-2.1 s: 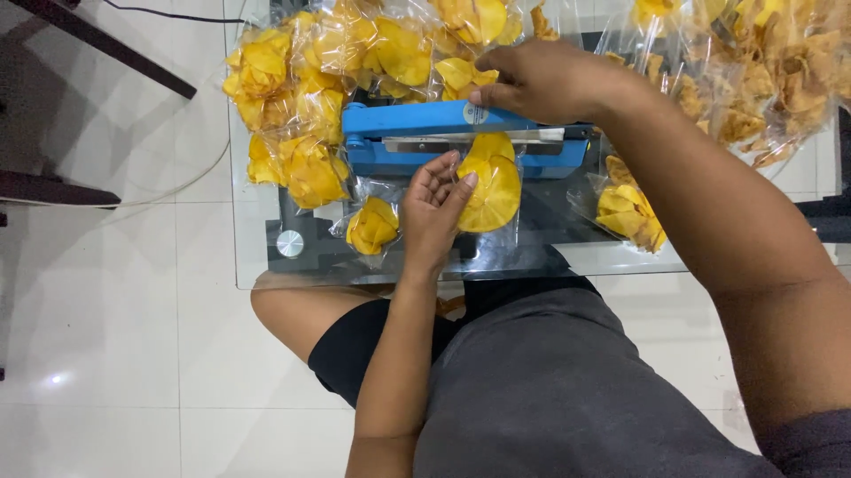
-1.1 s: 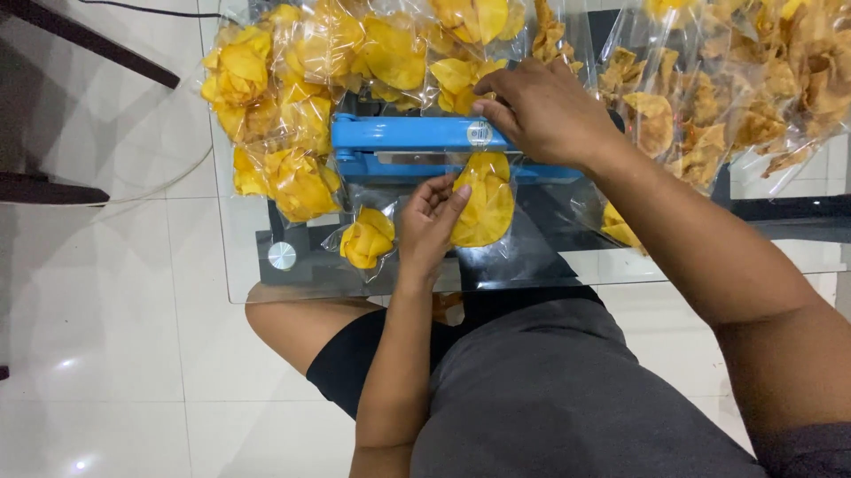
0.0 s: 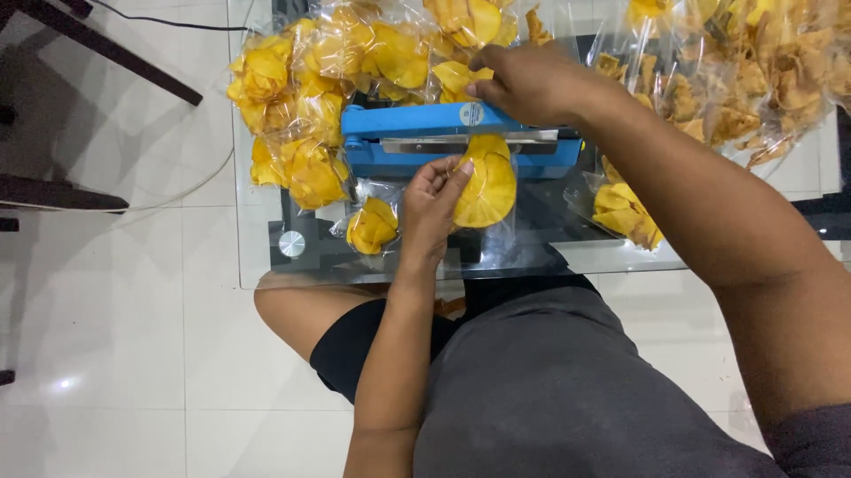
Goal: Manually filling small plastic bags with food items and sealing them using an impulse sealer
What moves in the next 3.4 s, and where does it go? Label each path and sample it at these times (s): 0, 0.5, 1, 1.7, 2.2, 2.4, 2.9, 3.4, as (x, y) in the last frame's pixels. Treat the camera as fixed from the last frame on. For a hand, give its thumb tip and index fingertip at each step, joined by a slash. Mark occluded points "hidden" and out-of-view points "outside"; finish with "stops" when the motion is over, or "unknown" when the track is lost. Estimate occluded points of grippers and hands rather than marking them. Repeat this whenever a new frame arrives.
clear bag of large yellow chips: (485, 182) (490, 189) (485, 214) (502, 225) stops
left hand: (468, 168)/(463, 158) (473, 178)/(466, 165) (475, 222)/(463, 194) (498, 197)/(495, 184) (477, 193)/(478, 165) (488, 188)/(486, 185) (487, 186)/(483, 180) (486, 185)/(484, 173)
right hand: (471, 90)/(476, 66) (465, 85)/(468, 62) (537, 151)/(559, 157) (496, 193)/(497, 187) (501, 185)/(500, 181) (500, 180)/(493, 176) (502, 174)/(490, 171) (495, 186)/(497, 177)

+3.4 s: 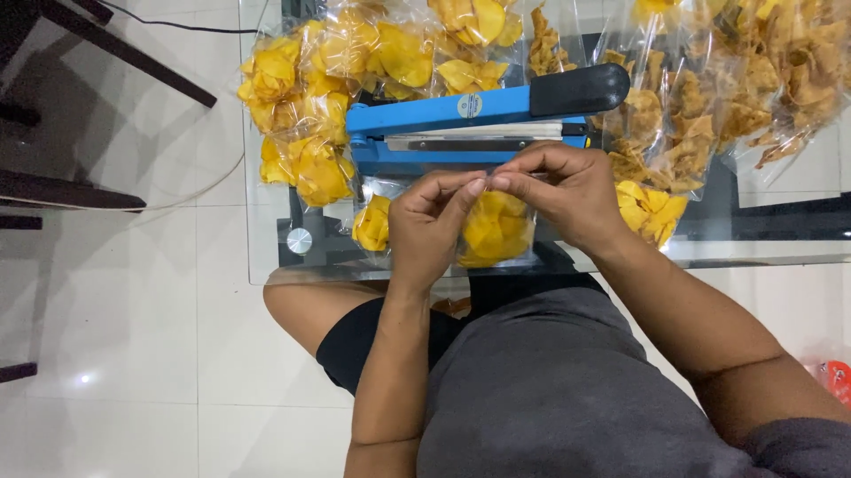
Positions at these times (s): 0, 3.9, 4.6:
clear bag of large yellow chips: (496, 223) (483, 44) (483, 44)
small clear bag of yellow chips: (371, 223) (371, 223) (394, 220)
left hand: (483, 181)/(481, 169) (474, 193)/(473, 183) (407, 231)/(376, 214)
right hand: (493, 182)/(495, 173) outside (578, 148)/(558, 170)

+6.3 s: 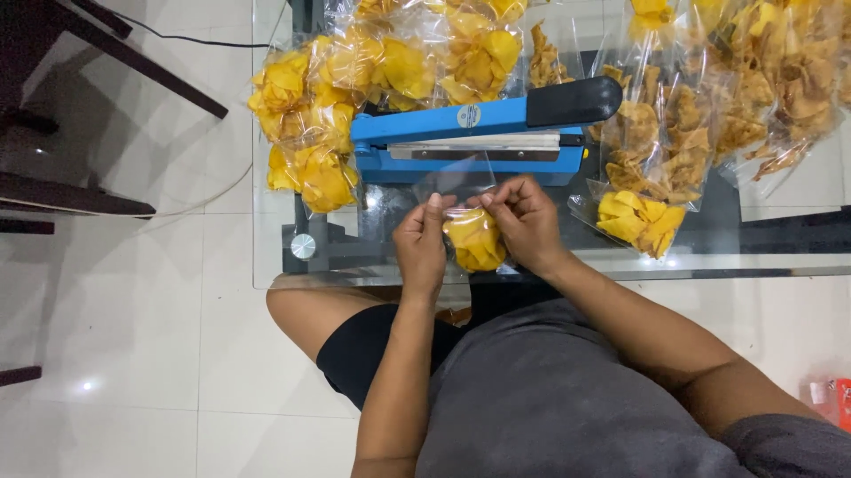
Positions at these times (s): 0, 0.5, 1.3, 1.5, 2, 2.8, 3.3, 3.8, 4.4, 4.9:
small clear bag of yellow chips: (473, 236) (474, 233) (486, 214) (483, 206) (480, 193) (478, 187) stops
left hand: (437, 195)/(453, 198) (451, 196)/(453, 197) (476, 213)/(470, 201) (478, 210)/(468, 197) (472, 202)/(465, 183) (472, 195)/(464, 177) (474, 193)/(464, 176) (474, 191)/(465, 177) (470, 189)/(464, 178) (468, 182)/(470, 173)
right hand: (483, 198)/(494, 196) (490, 206)/(479, 193) (506, 182)/(502, 166) (506, 176)/(502, 156) (669, 52)/(663, 67) (493, 84)/(516, 75) (493, 93)/(513, 86) (494, 98)/(493, 98) (493, 103)/(490, 72) (496, 102)/(493, 72)

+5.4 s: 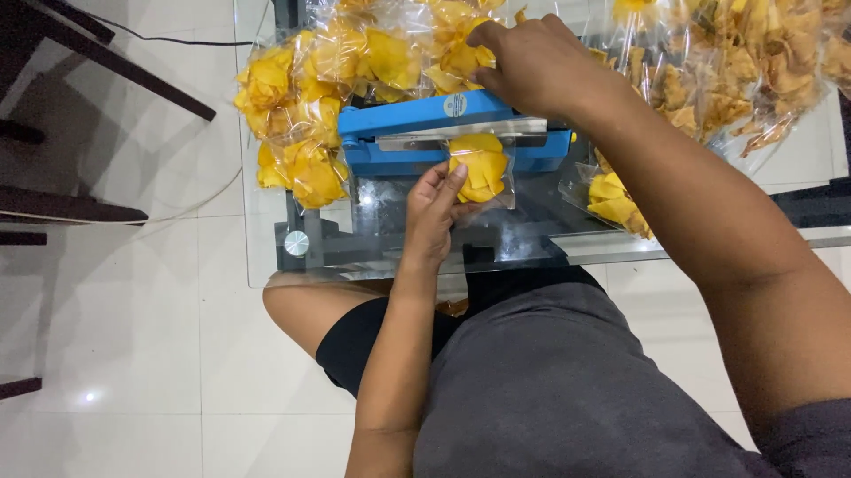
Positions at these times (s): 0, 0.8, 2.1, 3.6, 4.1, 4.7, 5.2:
small clear bag of yellow chips: (477, 166) (487, 213) (509, 172) hidden outside outside outside
left hand: (461, 169)/(465, 159) (491, 232)/(472, 218) (464, 176)/(445, 138) (448, 169)/(466, 191) (463, 167)/(463, 193) (455, 171)/(459, 193) (453, 173)/(462, 190)
right hand: (475, 73)/(474, 38) (522, 172)/(540, 152) (526, 139)/(521, 146) unknown

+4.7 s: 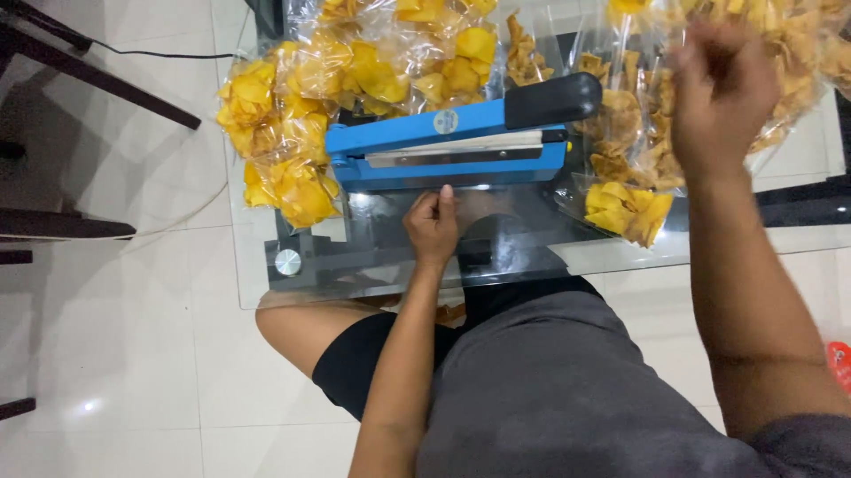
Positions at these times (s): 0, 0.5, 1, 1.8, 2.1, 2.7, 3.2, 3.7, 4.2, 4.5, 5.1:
clear bag of yellow chip pieces: (628, 211) (614, 211) (521, 214) (504, 235) (497, 231) (505, 228) (497, 229) (502, 241) (503, 244) (506, 236) (486, 238)
left hand: (447, 191)/(452, 212) (445, 194)/(455, 209) (532, 257)/(490, 191) (514, 247)/(494, 179) (502, 229)/(483, 181) (478, 224)/(474, 198) (458, 199)/(462, 202) (457, 205)/(456, 208) (462, 208)/(466, 205) (477, 206)/(465, 203) (456, 196)/(430, 180)
right hand: (676, 43)/(682, 51) (595, 203)/(593, 194) (559, 223)/(576, 207) (527, 238)/(515, 220) (533, 215)/(542, 171) (536, 196)/(532, 194) (538, 179)/(536, 185) (526, 186)/(533, 181) (532, 199)/(512, 189) (522, 198)/(517, 182) (511, 199)/(518, 170)

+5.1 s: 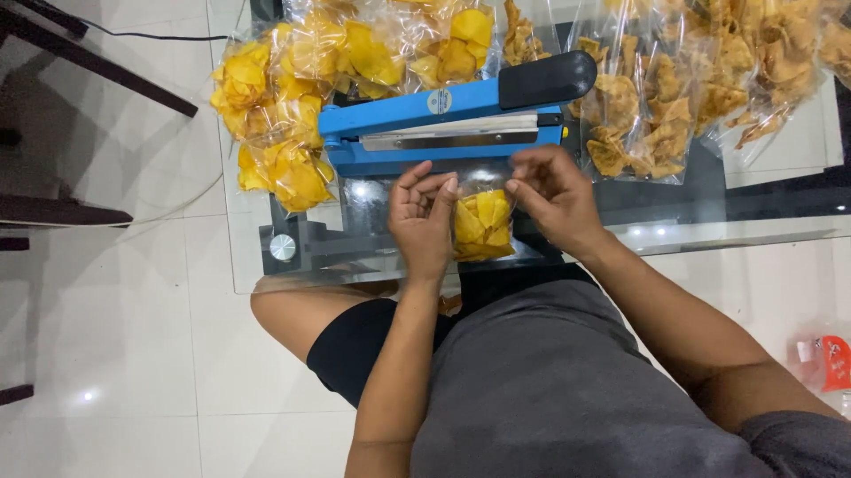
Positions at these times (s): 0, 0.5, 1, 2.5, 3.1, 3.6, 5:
clear bag of yellow chip pieces: (483, 223) (488, 224) (481, 212) (467, 177) stops
left hand: (453, 180)/(427, 164) (450, 180)/(432, 179) (456, 196)/(441, 176) (455, 178)/(448, 163) stops
right hand: (508, 184)/(516, 155) (509, 168)/(506, 163) (504, 150)/(501, 146) (463, 22)/(468, 16) (459, 64)/(461, 49) (465, 86)/(448, 68) (463, 76)/(456, 51)

